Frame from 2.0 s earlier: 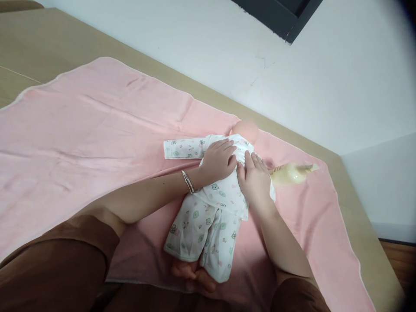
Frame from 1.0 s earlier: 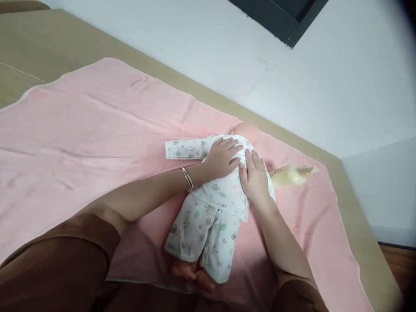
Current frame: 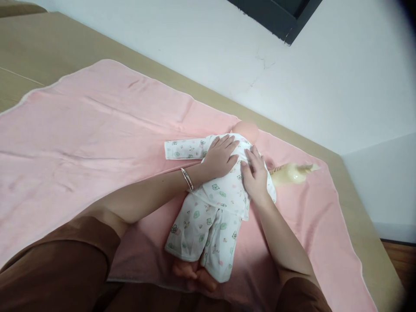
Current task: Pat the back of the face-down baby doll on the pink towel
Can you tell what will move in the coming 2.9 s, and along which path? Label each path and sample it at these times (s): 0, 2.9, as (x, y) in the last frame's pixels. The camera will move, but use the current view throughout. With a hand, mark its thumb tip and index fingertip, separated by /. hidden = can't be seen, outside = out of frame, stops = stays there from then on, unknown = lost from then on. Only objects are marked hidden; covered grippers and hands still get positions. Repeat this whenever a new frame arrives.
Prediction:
left hand: (236, 155)/(239, 142) (289, 168)/(290, 176)
right hand: (243, 163)/(245, 149) (304, 160)/(297, 169)

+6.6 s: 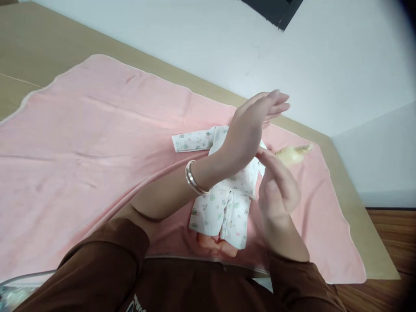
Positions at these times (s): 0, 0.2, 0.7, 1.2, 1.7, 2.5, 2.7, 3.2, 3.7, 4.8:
left hand: (268, 94)/(287, 103) (252, 109)/(256, 115) (243, 131)/(246, 135) (240, 130)/(244, 138) (241, 131)/(247, 132) (233, 129)/(238, 127) (235, 130)/(239, 128) (236, 137)/(240, 131) (238, 141)/(238, 130) (240, 142)/(241, 132)
right hand: (267, 181)/(259, 151) (254, 146)/(248, 137) (247, 142)/(246, 130) (235, 163)/(241, 146) (240, 145)/(236, 134) (232, 156)/(226, 144) (244, 144)/(248, 131) (240, 150)/(235, 139) (244, 146)/(251, 135) (244, 146)/(248, 133)

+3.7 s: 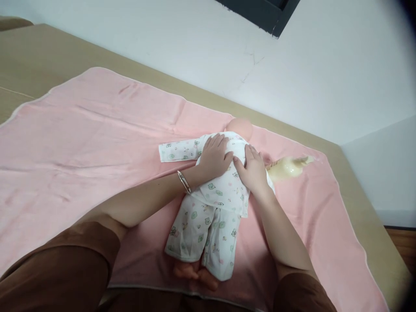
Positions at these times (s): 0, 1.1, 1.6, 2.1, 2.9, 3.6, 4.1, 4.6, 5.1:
left hand: (229, 152)/(230, 139) (231, 153)/(233, 142) (231, 153)/(231, 139) (231, 152)/(231, 149) (231, 153)/(234, 149) (229, 153)/(229, 139) stops

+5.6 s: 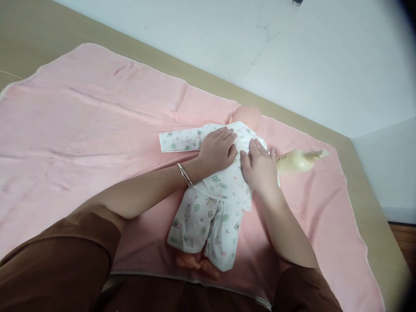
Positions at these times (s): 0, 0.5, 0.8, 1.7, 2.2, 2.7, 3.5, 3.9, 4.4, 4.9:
left hand: (233, 146)/(237, 138) (235, 146)/(240, 143) (233, 144)/(237, 130) (234, 144)/(236, 131) (236, 144)/(235, 127) (235, 143)/(235, 129) (234, 139)/(235, 126) (234, 138)/(234, 127) (232, 139)/(233, 129) (269, 198)/(279, 185)
right hand: (243, 154)/(247, 142) (241, 156)/(243, 143) (241, 150)/(249, 135) (244, 150)/(251, 137) (244, 148)/(252, 135) (245, 150)/(253, 135) (238, 158)/(235, 141) (236, 155)/(241, 138) (293, 146)/(312, 122) (361, 144)/(382, 126)

